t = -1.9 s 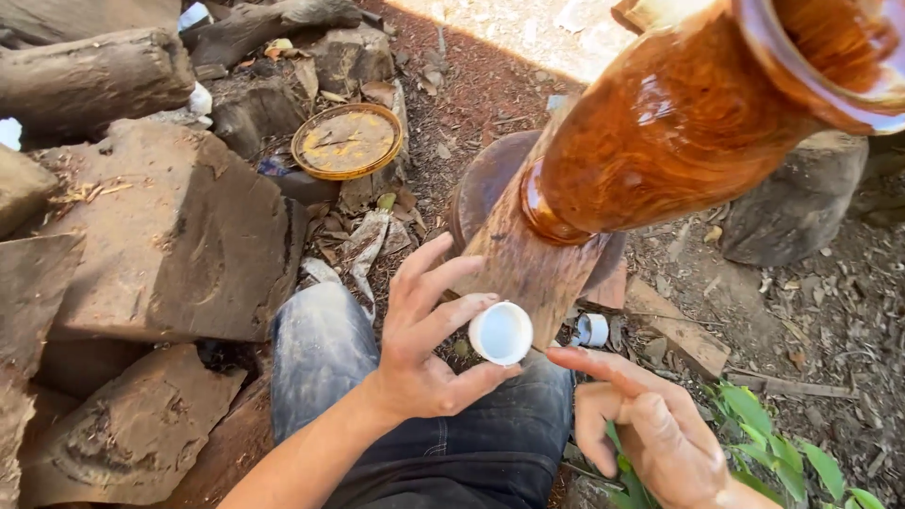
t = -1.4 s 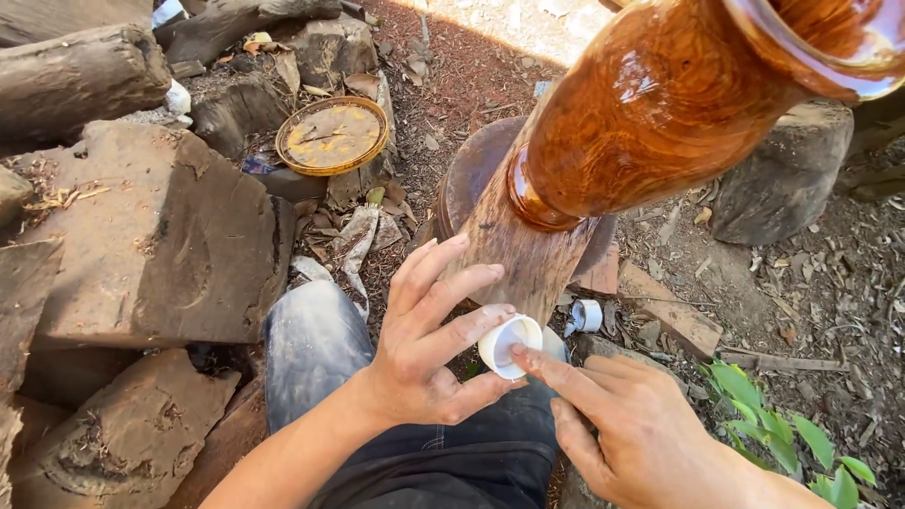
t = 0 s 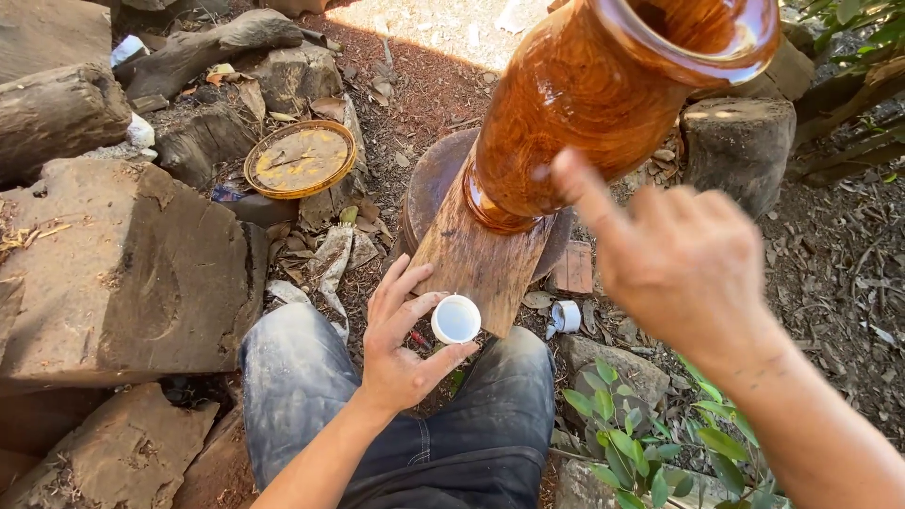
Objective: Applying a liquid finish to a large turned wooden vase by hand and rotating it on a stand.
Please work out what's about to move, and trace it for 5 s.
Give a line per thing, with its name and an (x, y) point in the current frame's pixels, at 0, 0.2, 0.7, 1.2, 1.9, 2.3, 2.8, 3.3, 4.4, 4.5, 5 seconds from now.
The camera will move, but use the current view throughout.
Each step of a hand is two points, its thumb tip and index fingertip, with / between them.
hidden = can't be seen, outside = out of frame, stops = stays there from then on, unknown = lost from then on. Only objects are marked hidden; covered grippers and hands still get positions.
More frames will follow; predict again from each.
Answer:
small white plastic cap: (455, 320) (455, 320) (464, 337) (460, 339) (482, 324) (463, 333) (498, 372) (504, 383) (457, 336) stops
rectangular wooden board: (484, 252) (484, 252) (484, 252) (484, 252) (484, 252) (484, 252) (500, 245) (508, 235) stops
round dark turntable disc: (467, 205) (467, 205) (467, 205) (467, 205) (467, 205) (467, 205) (457, 214) (448, 223) stops
left hand: (473, 344)/(447, 301) (474, 345)/(448, 302) (483, 361)/(460, 317) (475, 361)/(452, 314) (498, 356)/(473, 299) (481, 359)/(459, 311) (513, 400)/(490, 347) (518, 412)/(496, 357) (475, 362)/(448, 311) (473, 361)/(446, 310) (481, 361)/(454, 311)
right hand: (619, 202)/(577, 156) (647, 197)/(601, 148) (600, 220)/(554, 173) (524, 368)/(474, 335) (624, 229)/(625, 254) (616, 231)/(590, 194) (594, 248)/(556, 206) (585, 314)/(543, 288) (641, 189)/(617, 149) (623, 214)/(588, 185) (606, 235)/(587, 202)

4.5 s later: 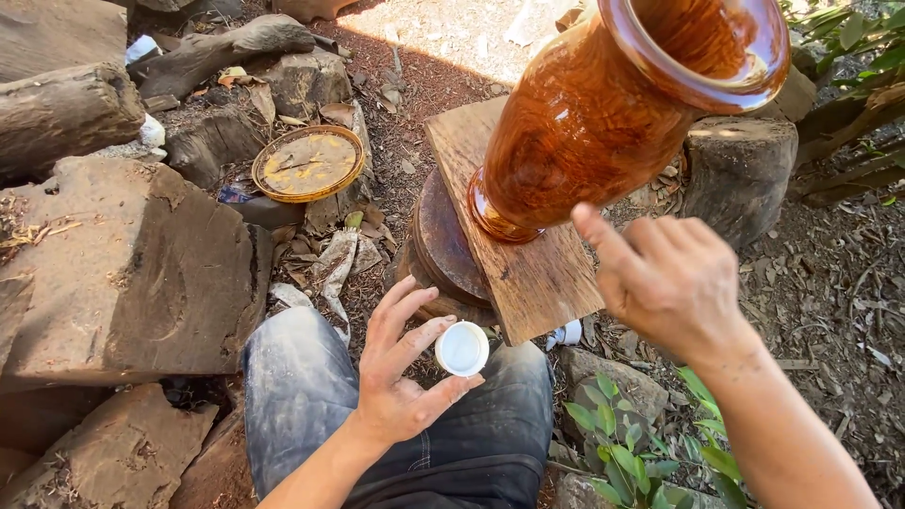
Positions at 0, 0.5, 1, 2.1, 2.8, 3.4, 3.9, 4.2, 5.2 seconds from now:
small white plastic cap: (461, 349) (467, 348) (515, 386) (481, 333) (492, 319) (471, 339) (494, 335) (490, 331) (471, 337)
left hand: (479, 375)/(453, 323) (486, 374)/(460, 323) (527, 414)/(513, 363) (494, 355)/(472, 306) (508, 351)/(479, 291) (489, 365)/(460, 315) (504, 353)/(481, 306) (500, 349)/(478, 303) (485, 359)/(459, 313)
right hand: (631, 232)/(598, 203) (613, 253)/(597, 220) (618, 240)/(596, 209) (532, 359)/(485, 330) (590, 279)/(649, 195) (537, 280)/(581, 217) (542, 423)/(493, 336) (538, 415)/(497, 328) (557, 274)/(618, 183)

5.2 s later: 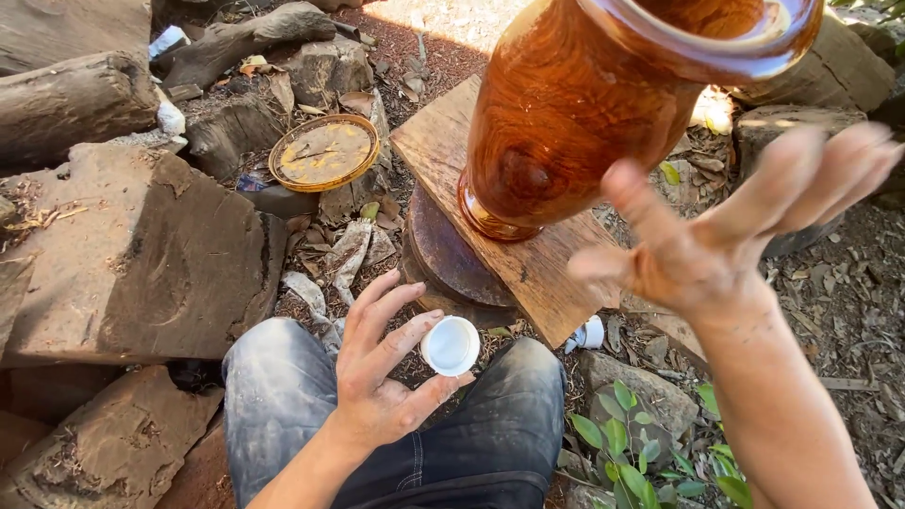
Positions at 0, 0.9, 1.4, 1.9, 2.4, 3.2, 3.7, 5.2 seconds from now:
small white plastic cap: (450, 345) (456, 362) (425, 355) (411, 352) (408, 365) stops
large glossy wooden vase: (594, 99) (594, 99) (594, 99) (637, 89) (636, 118) (598, 116) (601, 117) (618, 140)
rectangular wooden board: (512, 246) (512, 246) (512, 246) (507, 240) (465, 244) (449, 247) (471, 256) (475, 207)
round dark turntable disc: (460, 252) (460, 252) (460, 252) (467, 254) (509, 241) (494, 243) (474, 228) (469, 267)
left hand: (465, 370)/(437, 319) (471, 388)/(445, 336) (440, 381)/(415, 333) (425, 375)/(401, 334) (420, 386)/(402, 349) (419, 376)/(399, 345) stops
right hand: (549, 280)/(615, 179) (540, 253)/(596, 154) (599, 310)/(708, 253) (556, 322)/(668, 283) (559, 312)/(627, 289) (419, 345)/(449, 326) (458, 368)/(495, 337) (511, 331)/(575, 304)

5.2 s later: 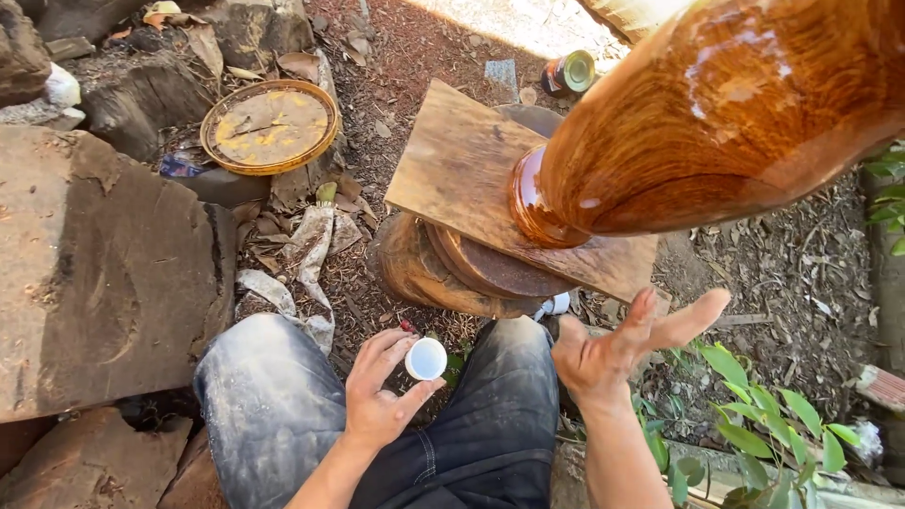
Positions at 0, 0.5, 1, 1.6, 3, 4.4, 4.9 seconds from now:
small white plastic cap: (426, 359) (421, 353) (427, 359) (476, 377) (461, 379) (427, 374) (423, 370)
left hand: (439, 381)/(413, 344) (436, 373)/(411, 338) (442, 379)/(417, 345) (488, 395)/(466, 358) (475, 402)/(450, 361) (441, 395)/(416, 361) (437, 390)/(411, 357)
right hand: (566, 322)/(650, 292) (544, 285)/(608, 246) (537, 337)/(578, 287) (496, 450)/(477, 374) (549, 278)/(624, 238) (529, 422)/(517, 366) (664, 368)/(780, 363)

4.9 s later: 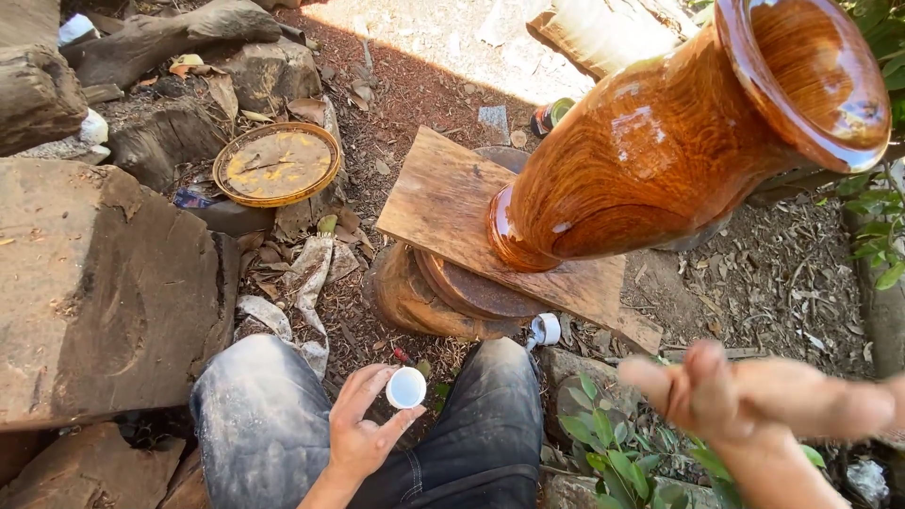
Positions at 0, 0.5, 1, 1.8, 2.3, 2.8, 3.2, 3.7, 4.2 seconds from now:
small white plastic cap: (406, 387) (401, 388) (395, 399) (391, 409) (434, 419) (458, 417) (462, 415) (459, 414) (454, 412)
left hand: (419, 408)/(395, 375) (413, 407)/(389, 374) (409, 418)/(384, 390) (407, 427)/(381, 398) (448, 439)/(419, 404) (468, 434)/(449, 399) (472, 429)/(453, 394) (476, 439)/(450, 395) (469, 435)/(442, 394)
right hand: (621, 378)/(711, 366) (626, 323)/(718, 266) (580, 296)/(611, 263) (544, 273)/(575, 266) (492, 483)/(463, 420) (493, 484)/(456, 411) (497, 484)/(462, 410) (570, 290)/(612, 260) (536, 289)/(561, 260)

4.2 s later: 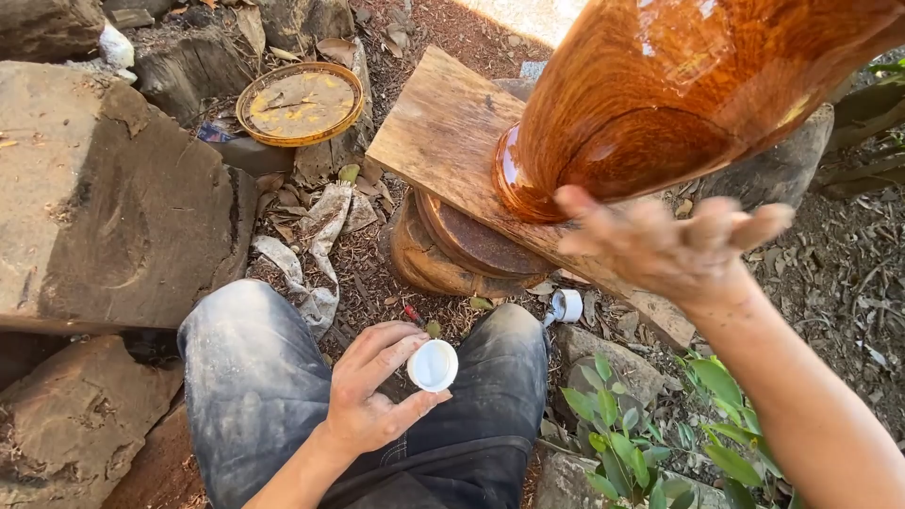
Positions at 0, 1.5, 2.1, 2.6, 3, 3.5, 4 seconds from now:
small white plastic cap: (433, 365) (360, 331) (361, 334) (364, 338) (370, 337) stops
large glossy wooden vase: (672, 92) (642, 112) (620, 96) (650, 84) (671, 66) (681, 70) (681, 70)
rectangular wooden board: (484, 163) (497, 202) (494, 199) (533, 204) (539, 199) (522, 192) (522, 192)
round dark turntable disc: (478, 238) (481, 152) (465, 148) (467, 181) (471, 187) (475, 215) (475, 215)
left hand: (447, 392)/(421, 344) (376, 355)/(347, 312) (376, 359)/(347, 315) (379, 363)/(351, 318) (383, 362)/(359, 320) stops
right hand: (541, 244)/(567, 207) (564, 295)/(576, 278) (497, 333)/(528, 305) (555, 324)/(593, 290) (497, 331)/(566, 306) (558, 330)/(630, 284) (538, 238)/(575, 191)

